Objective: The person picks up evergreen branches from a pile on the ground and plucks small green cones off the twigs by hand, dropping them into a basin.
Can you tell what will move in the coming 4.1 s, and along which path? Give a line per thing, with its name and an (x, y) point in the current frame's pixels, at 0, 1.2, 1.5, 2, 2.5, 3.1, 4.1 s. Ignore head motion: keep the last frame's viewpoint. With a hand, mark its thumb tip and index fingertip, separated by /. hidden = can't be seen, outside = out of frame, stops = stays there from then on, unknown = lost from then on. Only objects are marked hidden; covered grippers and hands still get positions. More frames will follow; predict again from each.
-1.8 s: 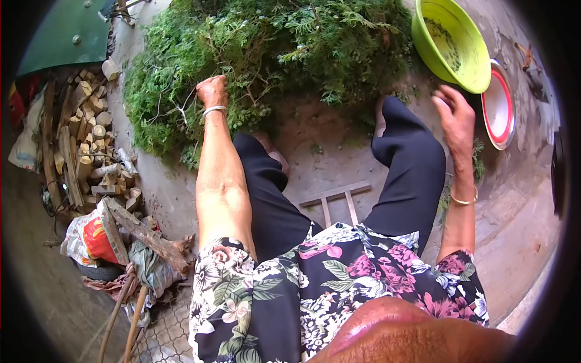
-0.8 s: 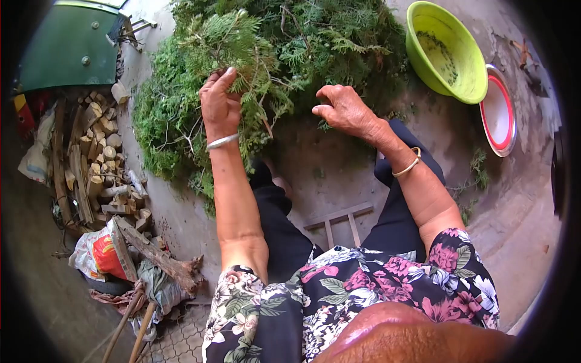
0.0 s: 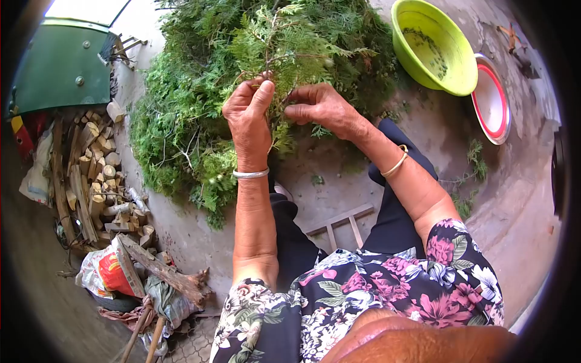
green evergreen branch: (276, 56) (262, 75) (267, 73) (272, 72) (279, 74) (292, 75) (270, 78)
handful of small green cones: hidden (315, 66) (320, 63) (324, 65) (327, 68) (341, 64) hidden
left hand: (263, 81)/(267, 81) (241, 86)/(245, 93) (246, 86)/(249, 93) (251, 85)/(255, 94) (259, 88)/(261, 95) (273, 90)/(273, 98) (253, 89)/(255, 97)
right hand: (287, 112)/(285, 109) (325, 57)/(315, 60) (329, 55)/(323, 56) (332, 53)/(327, 58) (333, 54)/(333, 59) (348, 46)/(351, 57) (319, 66)/(317, 70)

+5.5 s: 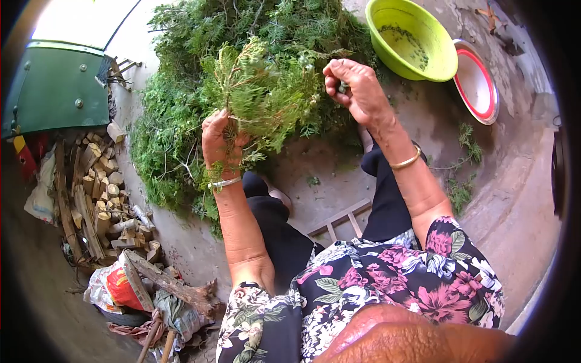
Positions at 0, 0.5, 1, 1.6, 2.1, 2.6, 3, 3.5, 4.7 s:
green evergreen branch: (252, 93) (304, 195) (337, 227) (363, 230) (361, 235) (362, 241) (324, 234) (329, 251) (324, 256)
handful of small green cones: (343, 87) (383, 197) (397, 219) (414, 223) (411, 175) (404, 135) (415, 199) hidden (379, 218)
left hand: (222, 114)/(231, 114) (266, 203)/(269, 213) (303, 238)/(304, 250) (334, 243)/(332, 255) (333, 252)/(335, 261) (344, 258)/(342, 270) (300, 256)/(311, 266) (304, 264)/(315, 274) (303, 268)/(309, 277)
right hand: (335, 60)/(329, 74) (384, 160)/(354, 174) (395, 199)/(383, 202) (406, 221)/(398, 211) (409, 186)/(404, 186) (404, 135)/(404, 131) (421, 182)/(411, 180) (371, 222)/(361, 220) (350, 232)/(354, 205)

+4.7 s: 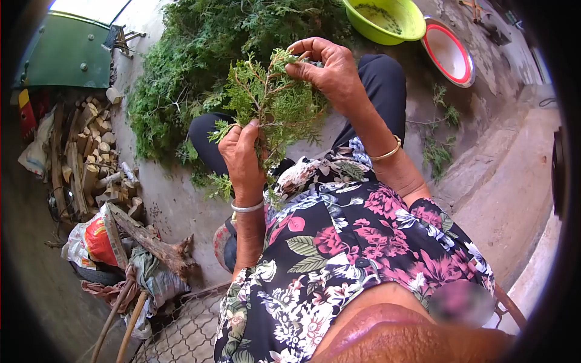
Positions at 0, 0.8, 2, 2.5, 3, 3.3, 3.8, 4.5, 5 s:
green evergreen branch: (270, 103) (276, 102) (272, 104) (271, 101) (272, 99) (267, 101) (262, 107) (270, 106) (283, 102)
handful of small green cones: (313, 64) hidden hidden hidden (309, 60) (349, 34) (309, 74) (307, 74) (321, 69)
left hand: (252, 122)/(259, 137) (259, 123)/(260, 137) (254, 125)/(258, 140) (252, 123)/(258, 137) (253, 120)/(255, 136) (245, 126)/(249, 140) (254, 138)/(250, 137) (251, 128)/(255, 140) (263, 135)/(263, 129)
right hand: (287, 69)/(292, 54) (307, 44)/(307, 58) (288, 56)/(287, 60) (287, 53)/(286, 53) (298, 39)/(297, 48) (340, 15)/(341, 24) (294, 50)/(295, 60) (288, 50)/(281, 52) (295, 52)/(288, 52)

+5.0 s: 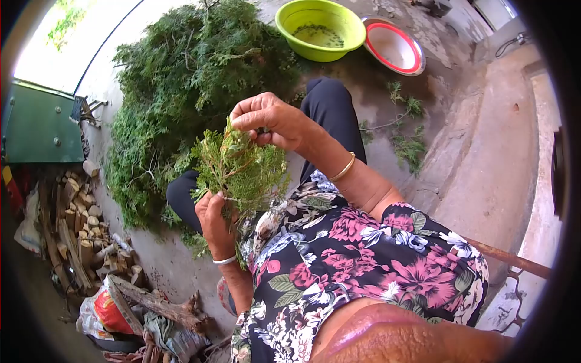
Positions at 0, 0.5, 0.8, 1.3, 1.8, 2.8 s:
green evergreen branch: (238, 169) (219, 168) (205, 177) (209, 177) (211, 178) (202, 179)
handful of small green cones: (262, 131) (258, 111) (255, 101) (235, 149) (258, 114) (292, 70)
left hand: (229, 200)/(229, 195) (207, 194)/(218, 204) (195, 205)/(207, 212) (202, 202)/(211, 212) (204, 204)/(211, 215) (190, 205)/(202, 212)
right hand: (234, 122)/(228, 123) (223, 106)/(223, 108) (240, 89)/(236, 87) (201, 136)/(203, 144) (212, 135)/(211, 134) (291, 49)/(281, 55)

